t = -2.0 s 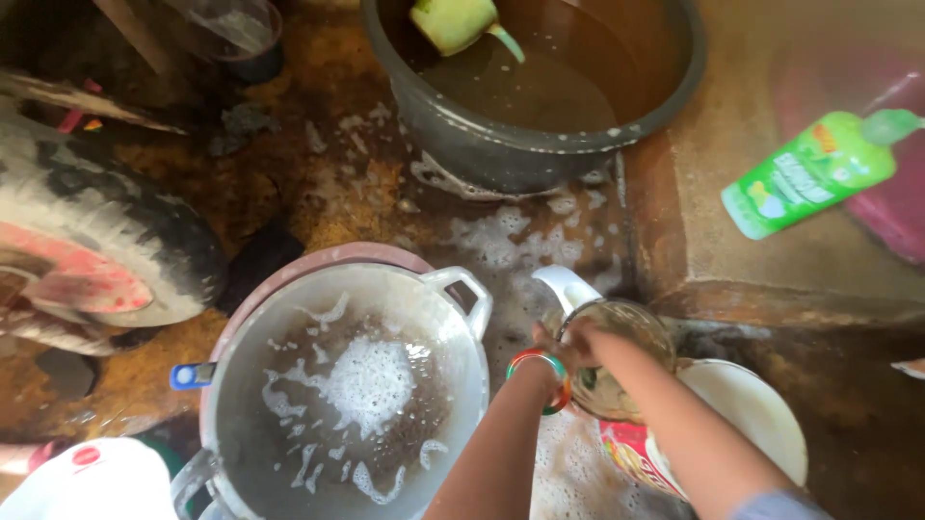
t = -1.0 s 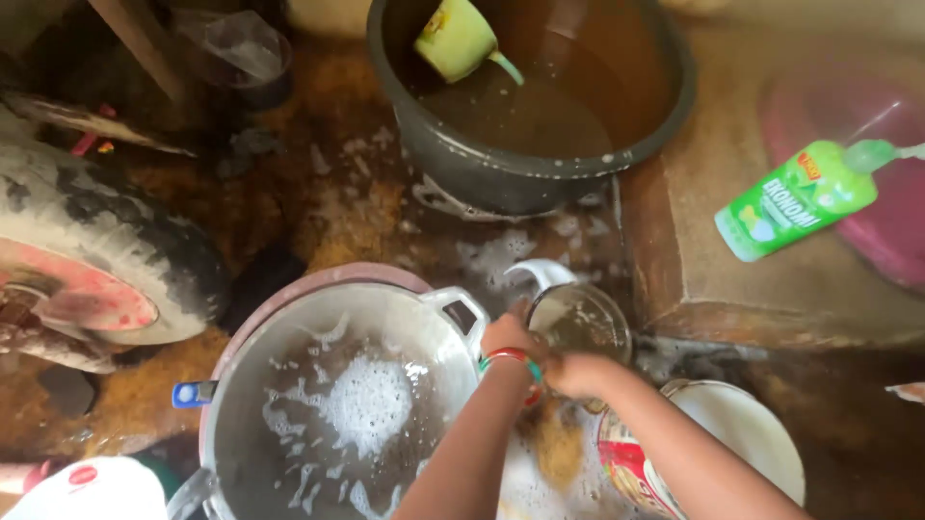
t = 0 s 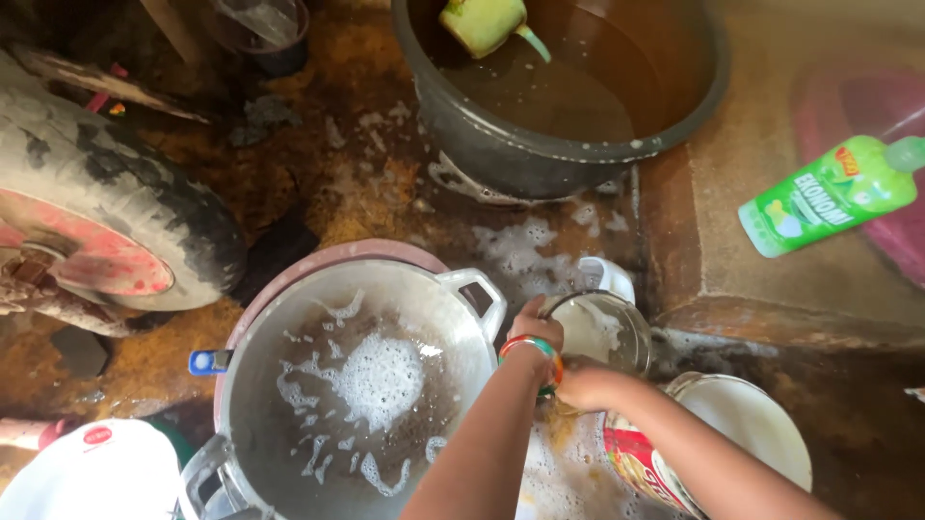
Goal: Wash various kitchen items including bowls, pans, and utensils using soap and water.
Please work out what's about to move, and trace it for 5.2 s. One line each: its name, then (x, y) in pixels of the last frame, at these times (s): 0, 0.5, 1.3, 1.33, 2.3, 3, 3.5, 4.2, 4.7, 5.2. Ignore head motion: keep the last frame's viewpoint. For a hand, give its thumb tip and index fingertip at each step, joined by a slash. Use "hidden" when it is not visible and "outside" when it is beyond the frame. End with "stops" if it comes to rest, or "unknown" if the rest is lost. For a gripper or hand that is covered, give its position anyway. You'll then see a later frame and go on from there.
clear blender jug with white handle: (596, 335) (575, 321) (632, 370) (636, 362) (604, 341) (606, 349) (619, 352) (615, 360) (642, 341) (631, 360)
green scouring pad: hidden (541, 383) hidden hidden (558, 386) (591, 367) (589, 378) (585, 397) (614, 349) (610, 345)
left hand: (551, 314)/(541, 291) (535, 310)/(522, 293) (601, 344)/(577, 313) (606, 340)/(579, 309) (544, 327)/(549, 307) (575, 340)/(562, 314) (582, 311)/(565, 309) (580, 338)/(551, 317) (598, 392)/(568, 321) (577, 387)/(575, 326)
right hand: (545, 376)/(546, 376) (542, 386)/(554, 379) (568, 363)/(558, 348) (569, 365)/(558, 352) (554, 418)/(561, 376) (586, 360)/(572, 337) (552, 350)/(547, 344) (554, 377)/(548, 369) (613, 310)/(586, 339) (582, 336)/(569, 348)

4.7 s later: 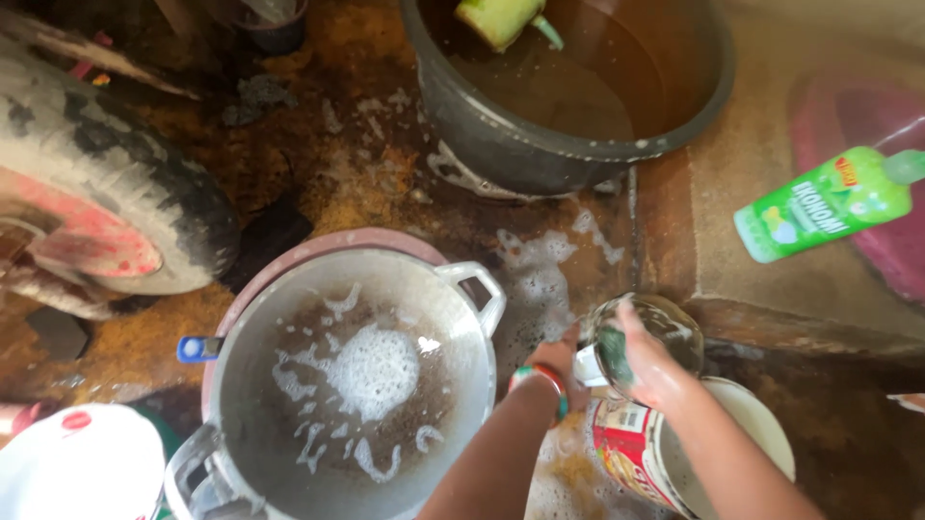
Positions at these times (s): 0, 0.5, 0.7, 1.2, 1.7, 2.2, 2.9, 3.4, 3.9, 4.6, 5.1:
clear blender jug with white handle: (642, 344) (631, 362) (633, 363) (630, 349) (621, 327) (623, 341) (634, 294) (641, 410) (619, 377) (606, 344) (534, 220)
green scouring pad: (613, 351) (610, 347) (609, 345) (606, 338) (632, 293) (621, 233) (724, 345) (731, 458) (676, 453) (652, 355) (634, 284)
left hand: (597, 394)/(567, 322) (576, 388)/(574, 327) (570, 396)/(571, 335) (629, 360)/(611, 326) (594, 289)/(561, 280) (556, 305)/(543, 301) (551, 271)/(552, 252) (617, 315)/(609, 298) (566, 289)/(575, 276) (615, 285)/(605, 292) (423, 203)/(413, 214)
right hand: (613, 311)/(585, 340) (578, 337)/(565, 348) (575, 340)/(564, 348) (617, 336)/(615, 327) (627, 318)/(638, 280) (622, 243)/(627, 227) (711, 334)/(660, 327) (700, 433)/(697, 432) (725, 477)/(682, 448) (600, 307)/(593, 290) (648, 278)/(655, 264)

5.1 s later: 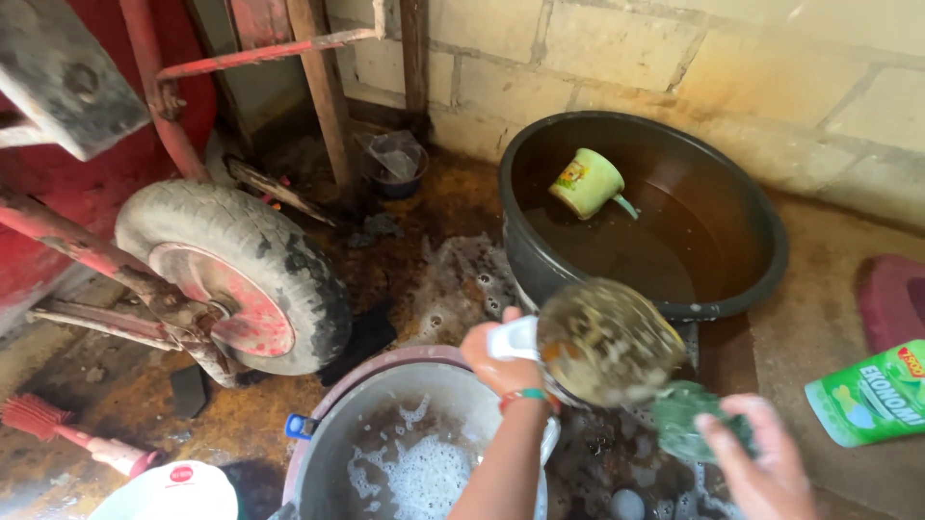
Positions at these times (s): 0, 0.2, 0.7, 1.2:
clear blender jug with white handle: (600, 347) (556, 305) (470, 275) (474, 288)
green scouring pad: (694, 422) (615, 366) (506, 310) (560, 364)
left hand: (506, 320)/(497, 327) (475, 292)/(469, 305) (442, 300)/(423, 297) (469, 335)/(470, 302)
right hand: (706, 417)/(715, 405) (627, 357)/(630, 343) (511, 306)/(516, 283) (565, 359)/(564, 339)

